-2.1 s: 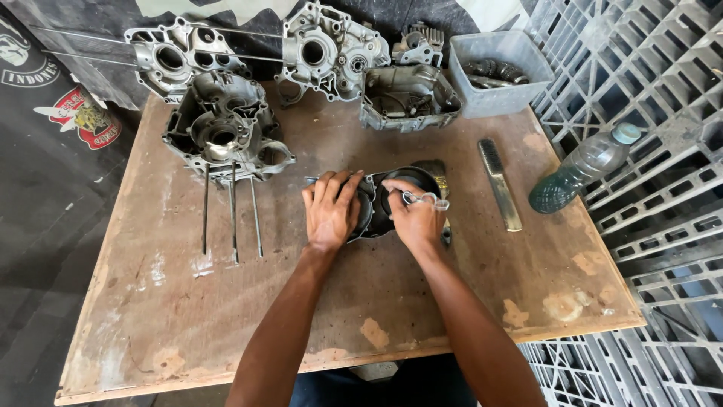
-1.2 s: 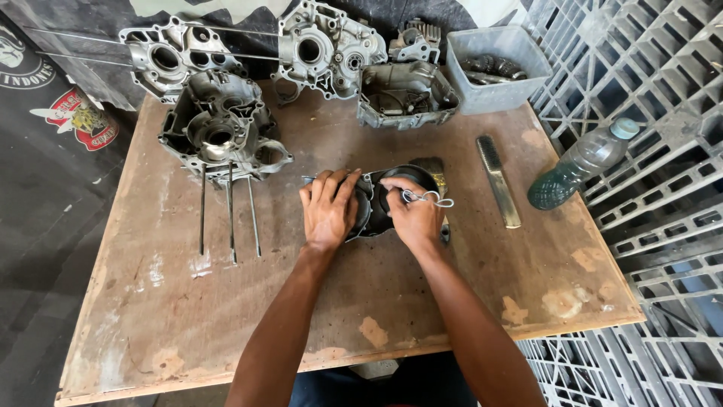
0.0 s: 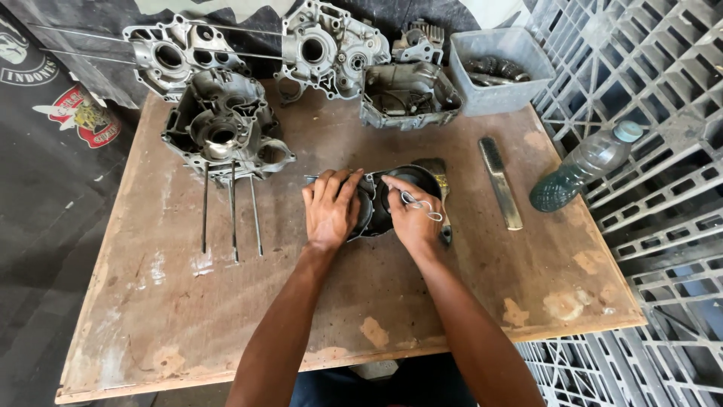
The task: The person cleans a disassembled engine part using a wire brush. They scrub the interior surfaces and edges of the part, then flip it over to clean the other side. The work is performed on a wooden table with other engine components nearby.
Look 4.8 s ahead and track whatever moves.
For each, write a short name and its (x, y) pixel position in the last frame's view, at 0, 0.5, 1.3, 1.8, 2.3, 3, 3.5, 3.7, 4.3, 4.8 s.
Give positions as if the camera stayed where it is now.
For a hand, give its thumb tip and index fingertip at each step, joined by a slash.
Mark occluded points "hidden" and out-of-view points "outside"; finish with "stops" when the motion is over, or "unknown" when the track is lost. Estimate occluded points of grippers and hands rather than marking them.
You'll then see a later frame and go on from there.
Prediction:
twisted wire cleaning tool: (416, 203) (423, 192) (423, 194) (424, 194) (424, 190) stops

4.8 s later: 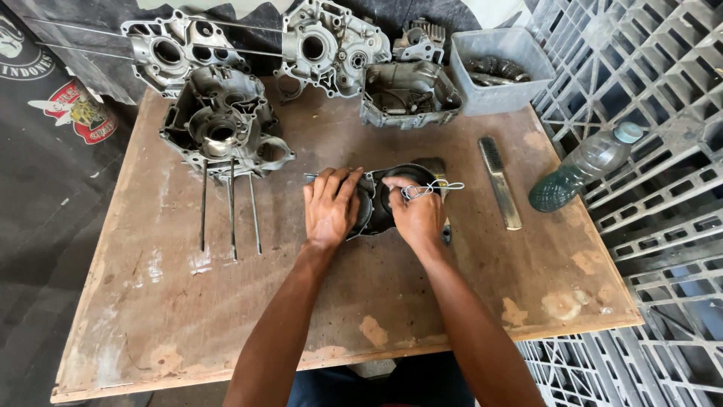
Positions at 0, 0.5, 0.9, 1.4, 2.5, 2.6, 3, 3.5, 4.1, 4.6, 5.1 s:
right hand: (395, 189)/(385, 182) (396, 190)/(387, 186) (392, 191)/(383, 185) (391, 190)/(381, 184) (385, 190)/(379, 183) (391, 189)/(382, 184) (393, 189)/(396, 187) (401, 197)/(394, 189) (397, 197)/(391, 191) (397, 203)/(390, 198) (392, 202)/(385, 196)

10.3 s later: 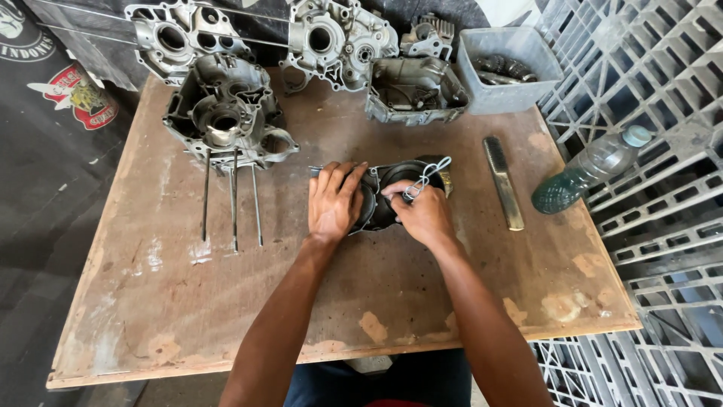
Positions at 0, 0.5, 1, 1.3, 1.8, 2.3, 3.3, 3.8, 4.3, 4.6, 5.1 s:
right hand: (395, 196)/(386, 189) (396, 195)/(387, 188) (394, 206)/(385, 199) (391, 209)/(382, 203) stops

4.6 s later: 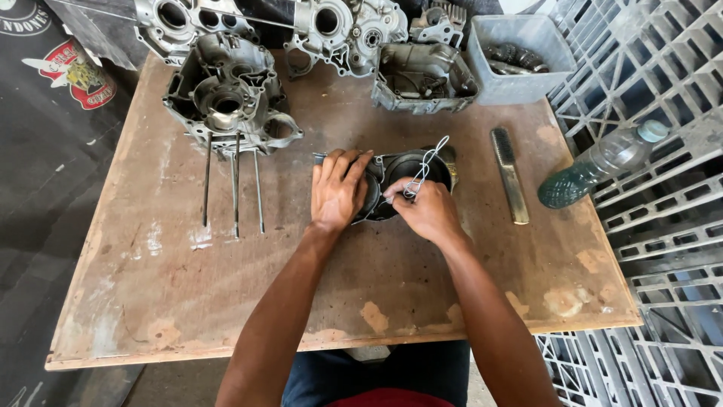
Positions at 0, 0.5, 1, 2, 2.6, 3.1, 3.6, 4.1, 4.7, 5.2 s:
twisted wire cleaning tool: (420, 175) (421, 176) (419, 177) (422, 176) (420, 177) (420, 178) (418, 179) (411, 187) (412, 197) (416, 195)
right hand: (395, 201)/(387, 196) (396, 201)/(388, 195) (394, 201)/(386, 196) (395, 199)/(387, 192) (393, 199)/(385, 192) (393, 199)/(385, 193) (394, 199)/(385, 195) (387, 205)/(377, 201) (387, 211)/(378, 210) (387, 210)/(378, 211)

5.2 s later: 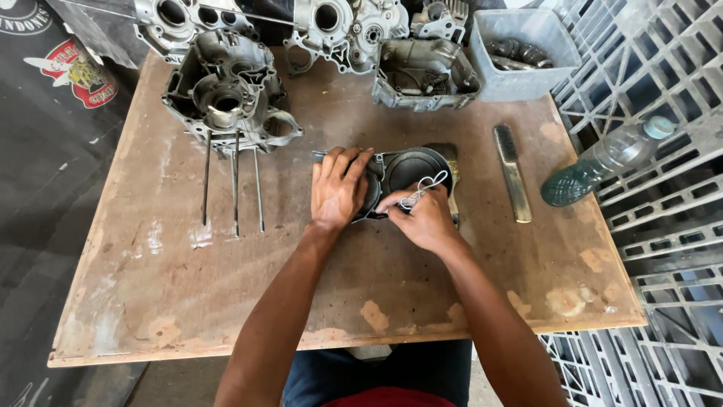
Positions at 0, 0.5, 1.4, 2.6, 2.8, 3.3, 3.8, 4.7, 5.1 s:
twisted wire cleaning tool: (417, 194) (424, 188) (431, 186) (431, 181) (426, 182) (428, 181) (441, 177) (444, 183) (471, 153)
right hand: (388, 210)/(378, 210) (391, 208)/(381, 208) (390, 207)/(381, 205) (397, 199)/(387, 196) (397, 199)/(387, 195) (397, 200)/(387, 196) (406, 196)/(394, 194) (404, 193)/(394, 189) (466, 189)/(460, 173)

